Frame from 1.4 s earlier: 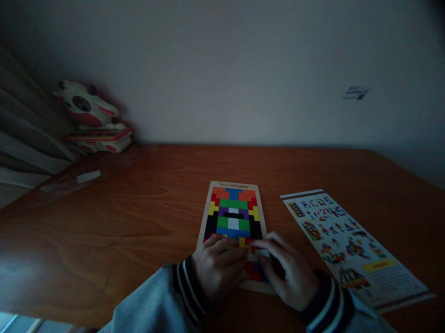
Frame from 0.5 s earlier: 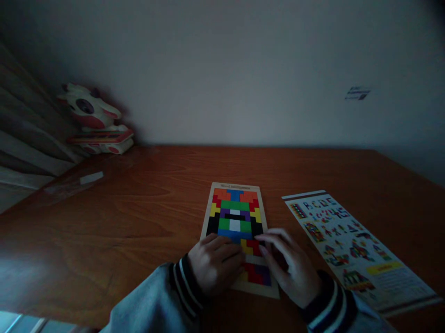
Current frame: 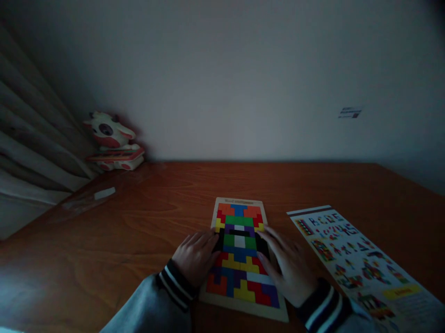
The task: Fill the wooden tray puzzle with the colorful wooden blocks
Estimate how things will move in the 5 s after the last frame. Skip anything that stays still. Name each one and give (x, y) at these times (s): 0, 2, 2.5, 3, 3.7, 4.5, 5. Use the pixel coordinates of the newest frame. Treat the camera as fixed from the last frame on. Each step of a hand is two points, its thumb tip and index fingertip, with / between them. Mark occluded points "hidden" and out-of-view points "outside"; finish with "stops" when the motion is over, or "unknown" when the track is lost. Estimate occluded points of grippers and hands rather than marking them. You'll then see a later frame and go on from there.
wooden puzzle tray: (240, 250) (248, 236) (235, 224) (188, 235) (186, 235) (262, 226) (254, 222)
set of colorful wooden blocks: (240, 246) (246, 234) (234, 222) hidden hidden (190, 230) (190, 230)
orange U-shaped block: (217, 287) (233, 281) (229, 271) hidden hidden hidden (198, 270)
purple wooden block: (218, 273) (227, 268) (218, 262) hidden hidden hidden (202, 258)
left hand: (217, 249)/(219, 236) (216, 244)/(215, 230) (187, 220)/(193, 215) (148, 218)/(153, 217) (167, 228)/(169, 231) (236, 263)/(233, 227) (253, 272)/(262, 246)
right hand: (262, 251)/(258, 232) (300, 241)/(273, 230) (236, 264)/(245, 225) (175, 269)/(191, 236) (189, 247)/(216, 222) unknown

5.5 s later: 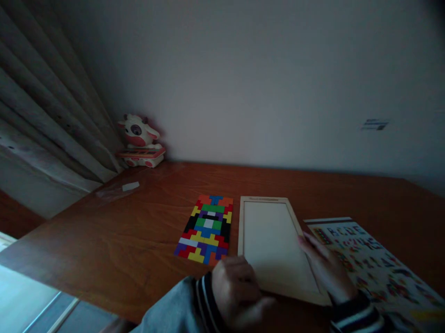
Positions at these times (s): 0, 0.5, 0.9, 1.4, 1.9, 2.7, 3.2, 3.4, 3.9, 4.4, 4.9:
orange U-shaped block: (215, 261) (215, 261) (215, 261) (215, 261) (215, 261) (215, 261) (215, 261) (220, 261) (220, 252) (235, 239) (259, 257)
left hand: (270, 308)/(257, 307) (246, 254)/(248, 244) (246, 254)/(248, 244) (242, 252)/(248, 243) (244, 250)/(246, 237) (222, 244)/(224, 239) (217, 271)/(229, 252) (216, 268)/(229, 253) (217, 256)/(227, 252) (236, 244)/(241, 243) (260, 259)/(260, 258)

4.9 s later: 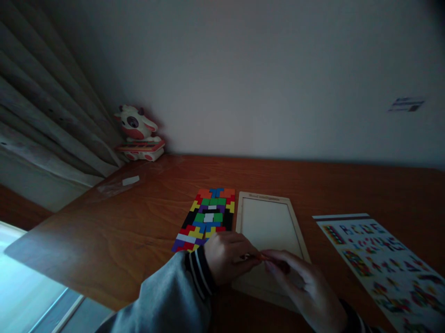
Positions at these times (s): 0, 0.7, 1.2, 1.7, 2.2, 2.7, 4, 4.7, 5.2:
orange U-shaped block: (260, 258) (255, 274) (252, 276) stops
purple wooden block: (221, 246) (221, 246) (221, 246) (221, 246) (221, 246) (221, 246) (223, 245) (241, 254) (257, 264)
left hand: (261, 261)/(261, 258) (223, 255)/(224, 240) (222, 249)/(231, 243) (222, 248)/(231, 242) (224, 255)/(232, 243) (220, 252)/(229, 240) (220, 251)/(229, 240) (244, 258)/(248, 255) (254, 269)/(259, 256)
right hand: (268, 265)/(261, 258) (262, 273)/(257, 265) (257, 280)/(252, 273) (258, 287)/(248, 267) (259, 279)/(251, 268) (260, 278)/(252, 269) (260, 277)/(252, 270) (262, 274)/(255, 265) (263, 270)/(258, 268)

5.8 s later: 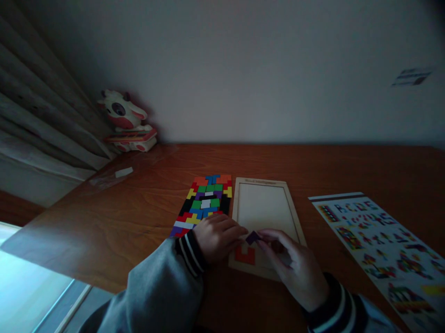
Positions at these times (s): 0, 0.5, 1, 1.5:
purple wooden block: (252, 238) (249, 240) (247, 242) (247, 245)
left hand: (246, 240)/(249, 234) (249, 262)/(243, 252) (250, 264)/(242, 255) (252, 271)/(244, 261)
right hand: (262, 244)/(257, 237) (258, 241)/(251, 237) (256, 242)/(247, 238) (255, 245)/(246, 241)

